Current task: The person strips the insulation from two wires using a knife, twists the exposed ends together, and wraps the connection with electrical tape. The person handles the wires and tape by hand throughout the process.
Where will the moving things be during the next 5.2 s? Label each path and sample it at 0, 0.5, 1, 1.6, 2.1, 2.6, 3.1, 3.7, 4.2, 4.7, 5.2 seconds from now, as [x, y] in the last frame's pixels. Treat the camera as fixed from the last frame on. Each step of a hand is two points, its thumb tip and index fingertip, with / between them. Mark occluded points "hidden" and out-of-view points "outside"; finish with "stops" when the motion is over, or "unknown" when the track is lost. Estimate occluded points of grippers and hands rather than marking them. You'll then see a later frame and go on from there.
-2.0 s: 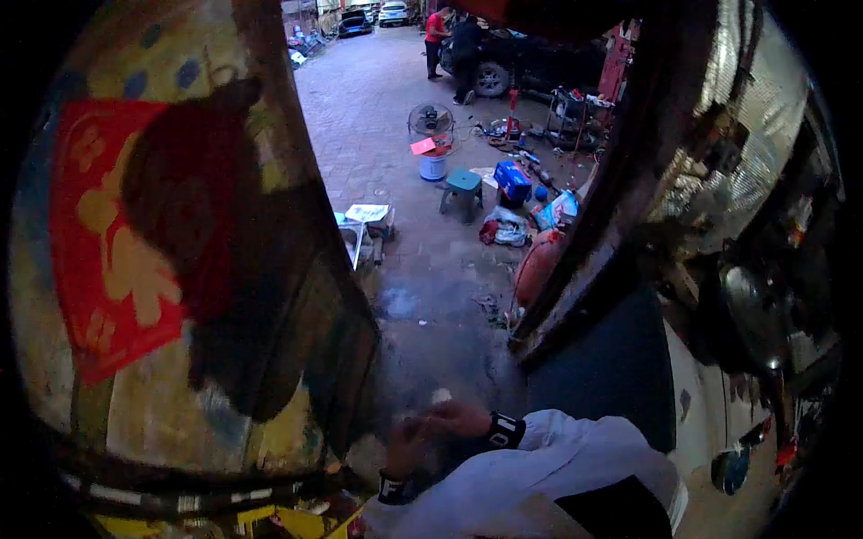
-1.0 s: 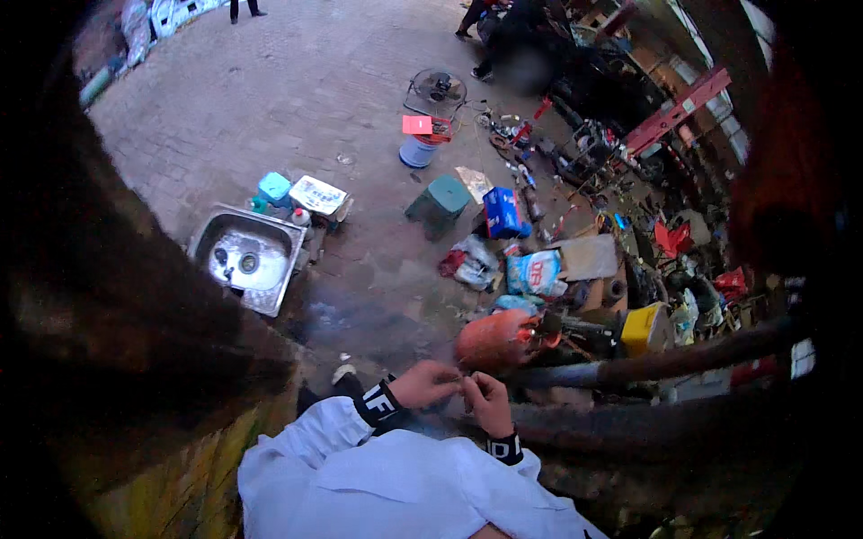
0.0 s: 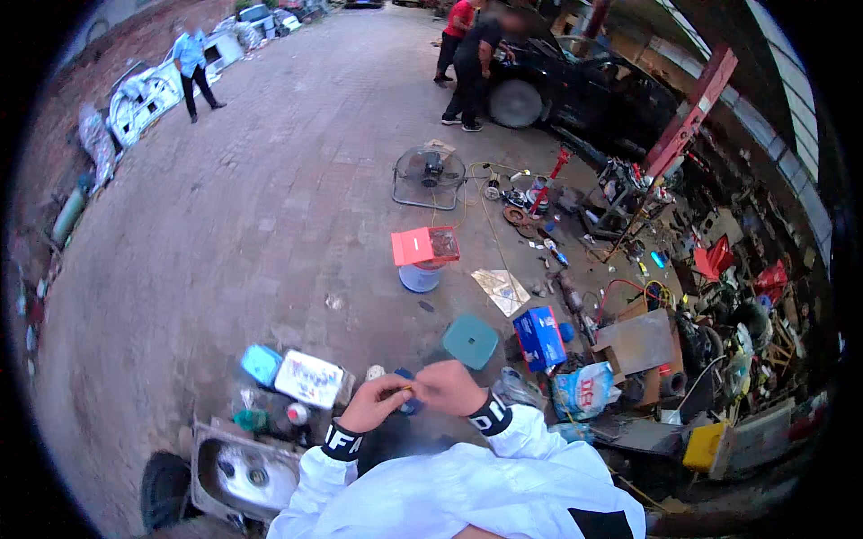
blue and yellow wires: [411, 387] [377, 150] [361, 90] [377, 58] [388, 53] [396, 44] [411, 38] [422, 40] stops
left hand: [408, 394]/[414, 389] [376, 152]/[383, 156] [361, 88]/[367, 91] [375, 58]/[378, 59] [388, 53]/[389, 55] [396, 43]/[397, 46] [410, 37]/[412, 40] [420, 40]/[421, 41] stops
right hand: [417, 391]/[421, 387] [396, 176]/[397, 180] [357, 115]/[358, 113] [389, 61]/[390, 64] [425, 51]/[421, 53] [428, 40]/[429, 42] [432, 37]/[433, 38] [422, 40]/[422, 41] [428, 40]/[429, 43] [426, 40]/[418, 41] [425, 41]/[416, 42]

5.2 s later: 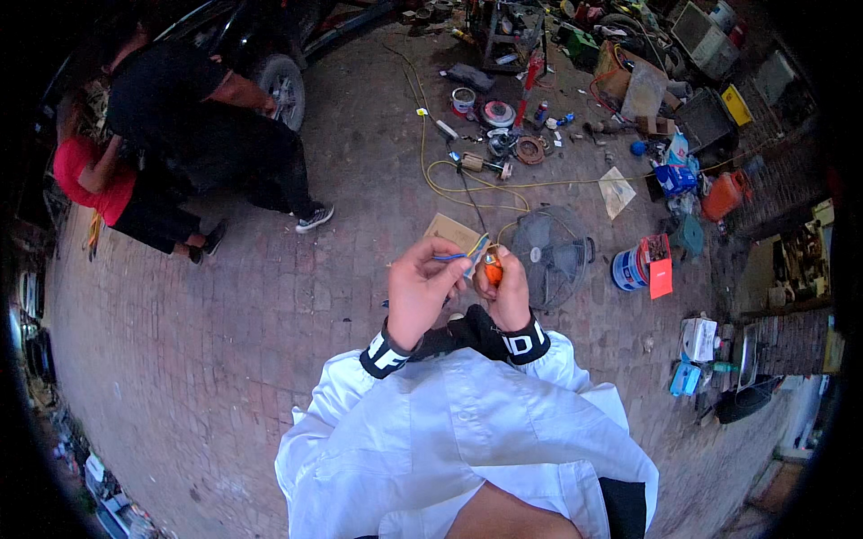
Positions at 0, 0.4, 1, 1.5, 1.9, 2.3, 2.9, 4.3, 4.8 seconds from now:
blue and yellow wires: [467, 256] [470, 254] [480, 254] [478, 270] [483, 274] [487, 268] [473, 264] [418, 279] [448, 277]
orange lighter: [494, 269] [494, 266] [500, 264] [576, 276] [527, 306] [517, 286] [559, 252] [624, 240] [556, 277]
left hand: [465, 261]/[460, 255] [469, 262]/[462, 254] [479, 261]/[474, 253] [477, 280]/[468, 270] [478, 283]/[471, 274] [481, 279]/[473, 271] [469, 275]/[465, 265] [420, 284]/[417, 278] [445, 284]/[448, 279]
right hand: [503, 248]/[490, 285] [504, 245]/[488, 283] [509, 243]/[495, 280] [546, 257]/[537, 263] [508, 286]/[511, 259] [497, 272]/[512, 257] [525, 251]/[513, 244] [595, 239]/[600, 240] [535, 280]/[551, 285]

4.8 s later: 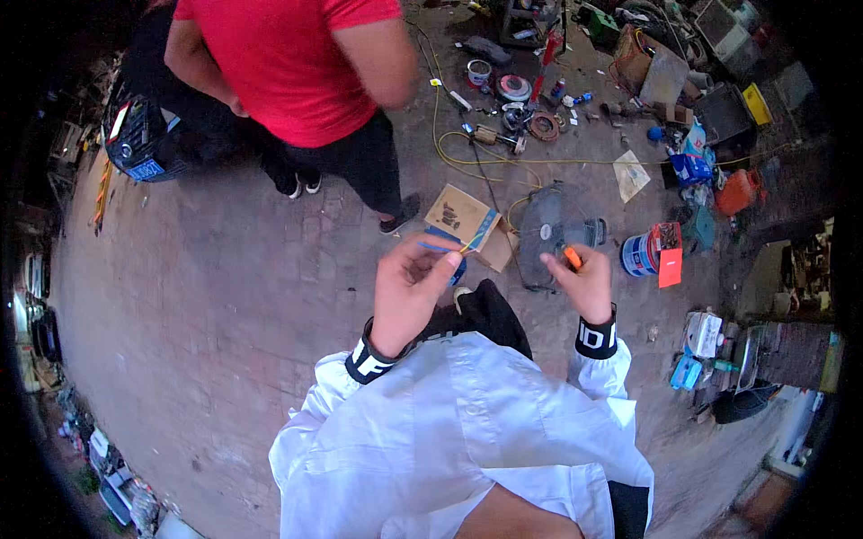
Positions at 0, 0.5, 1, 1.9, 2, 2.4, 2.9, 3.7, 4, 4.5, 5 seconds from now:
blue and yellow wires: [460, 251] [478, 263] [483, 262] [485, 257] [486, 256] [489, 254] [494, 268] [512, 289] [514, 283] [520, 279] [476, 258]
orange lighter: [572, 257] [515, 258] [504, 260] [505, 258] [507, 259] [507, 257] [538, 246] [550, 321] [541, 302] [554, 289] [617, 260]
left hand: [455, 259]/[459, 253] [473, 268]/[471, 261] [479, 266]/[475, 259] [481, 260]/[476, 253] [481, 259]/[475, 252] [484, 257]/[477, 250] [492, 274]/[482, 255] [498, 299]/[500, 289] [505, 296]/[501, 285] [510, 293]/[506, 283] [469, 266]/[468, 258]
right hand: [549, 260]/[565, 266] [522, 240]/[498, 268] [516, 238]/[487, 268] [518, 238]/[492, 269] [519, 237]/[491, 269] [519, 237]/[491, 263] [575, 226]/[520, 250] [535, 302]/[532, 273] [521, 293]/[535, 272] [530, 279]/[542, 267] [598, 255]/[599, 250]

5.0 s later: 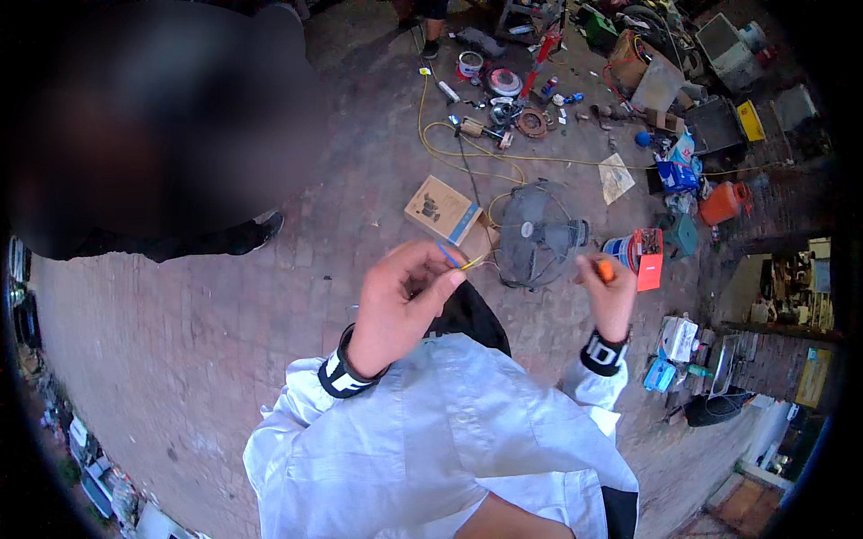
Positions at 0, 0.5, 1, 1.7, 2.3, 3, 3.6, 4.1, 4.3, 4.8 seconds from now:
blue and yellow wires: [464, 268] [484, 277] [476, 268] [492, 271] [496, 277] [507, 315] [495, 279] [507, 256] [502, 270] [425, 244]
orange lighter: [604, 271] [561, 292] [573, 271] [508, 283] [510, 287] [596, 329] [551, 310] [539, 275] [578, 248] [551, 218]
left hand: [456, 277]/[455, 267] [476, 288]/[474, 280] [471, 277]/[472, 269] [484, 278]/[473, 271] [488, 284]/[471, 276] [496, 327]/[471, 307] [488, 294]/[473, 269] [494, 268]/[492, 256] [479, 277]/[475, 267] [417, 253]/[422, 247]
right hand: [586, 265]/[586, 260] [511, 277]/[508, 261] [542, 268]/[531, 275] [528, 260]/[490, 292] [532, 270]/[489, 288] [545, 333]/[546, 289] [511, 290]/[520, 269] [506, 255]/[532, 247] [578, 219]/[595, 222] [515, 217]/[512, 206]

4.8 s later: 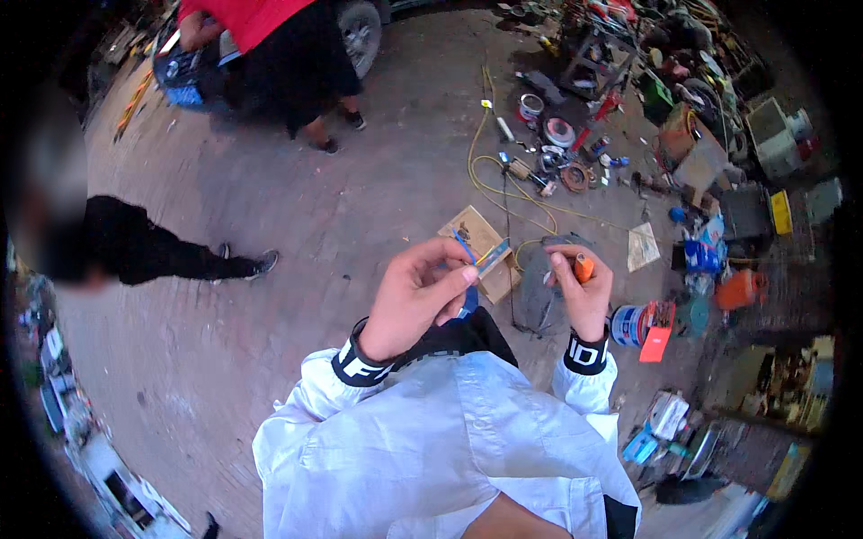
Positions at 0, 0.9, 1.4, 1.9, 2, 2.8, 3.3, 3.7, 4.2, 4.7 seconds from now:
blue and yellow wires: [477, 264] [218, 261] [196, 218] [258, 162] [268, 152] [279, 146] [221, 171] [183, 206] [183, 229] [192, 226]
orange lighter: [583, 268] [199, 223] [154, 206] [223, 151] [234, 139] [247, 130] [244, 131] [177, 206] [175, 227] [135, 229]
left hand: [469, 270]/[473, 266] [217, 269]/[221, 265] [196, 226]/[193, 224] [255, 171]/[247, 169] [265, 163]/[254, 162] [278, 157]/[265, 156] [220, 182]/[214, 184] [184, 211]/[183, 215] [184, 234]/[182, 239] [193, 232]/[190, 236]
right hand: [553, 261]/[551, 250] [221, 198]/[222, 216] [220, 169]/[227, 207] [297, 140]/[296, 180] [307, 136]/[306, 177] [314, 134]/[315, 171] [284, 124]/[273, 133] [188, 202]/[187, 209] [183, 225]/[183, 232] [181, 195]/[185, 203]

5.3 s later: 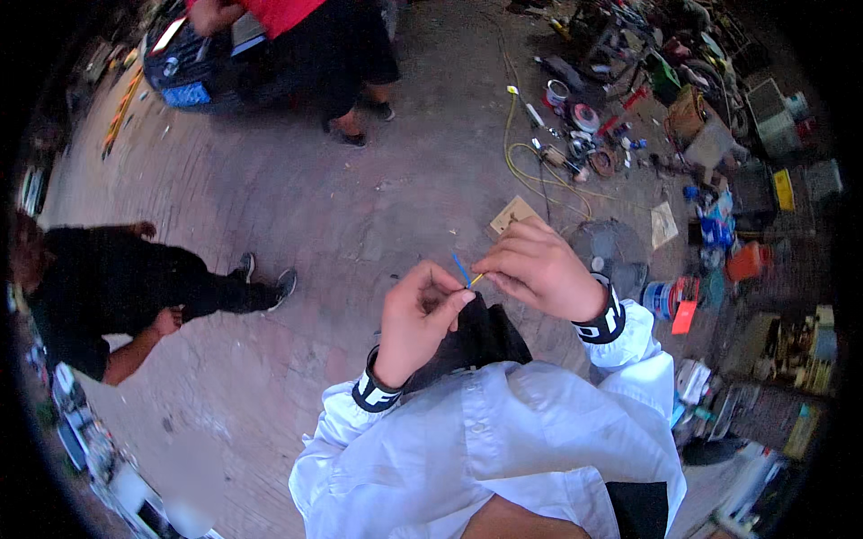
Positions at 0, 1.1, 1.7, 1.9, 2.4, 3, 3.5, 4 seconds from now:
blue and yellow wires: [472, 283] [694, 365] [722, 360] [730, 348] [752, 304] [758, 213] [750, 143] [732, 89]
left hand: [468, 295]/[453, 292] [691, 369]/[690, 367] [723, 360]/[721, 357] [731, 349]/[729, 345] [752, 306]/[752, 301] [758, 215]/[755, 213] [750, 145]/[748, 144] [732, 89]/[730, 88]
right hand: [496, 281]/[485, 265] [697, 387]/[696, 385] [725, 361]/[724, 360] [731, 349]/[729, 350] [753, 305]/[753, 307] [761, 215]/[761, 216] [753, 145]/[752, 146] [734, 89]/[732, 89]

